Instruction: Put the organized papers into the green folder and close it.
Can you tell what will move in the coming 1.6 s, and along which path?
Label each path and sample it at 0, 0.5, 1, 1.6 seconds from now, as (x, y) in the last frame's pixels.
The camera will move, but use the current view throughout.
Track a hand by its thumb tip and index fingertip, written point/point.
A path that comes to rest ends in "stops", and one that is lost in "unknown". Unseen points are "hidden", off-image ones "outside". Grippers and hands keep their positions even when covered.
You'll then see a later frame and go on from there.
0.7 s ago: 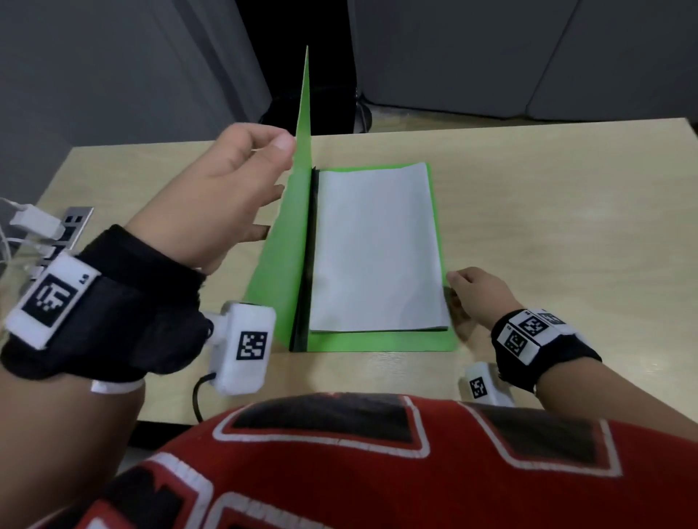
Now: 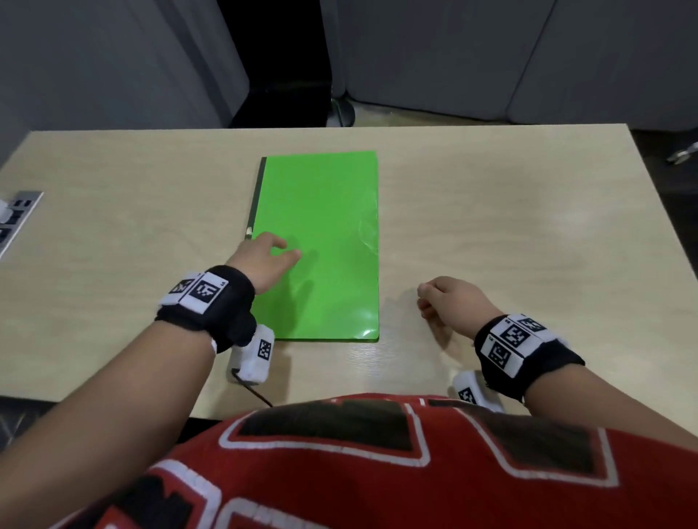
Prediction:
green folder with papers: (317, 244) (318, 245) (275, 217) (167, 227)
left hand: (300, 250)/(284, 244) (270, 275)/(250, 284) (211, 259)/(212, 229) (120, 259)/(111, 251)
right hand: (420, 284)/(418, 301) (376, 287)/(392, 305) (325, 268)/(340, 260) (223, 249)/(224, 254)

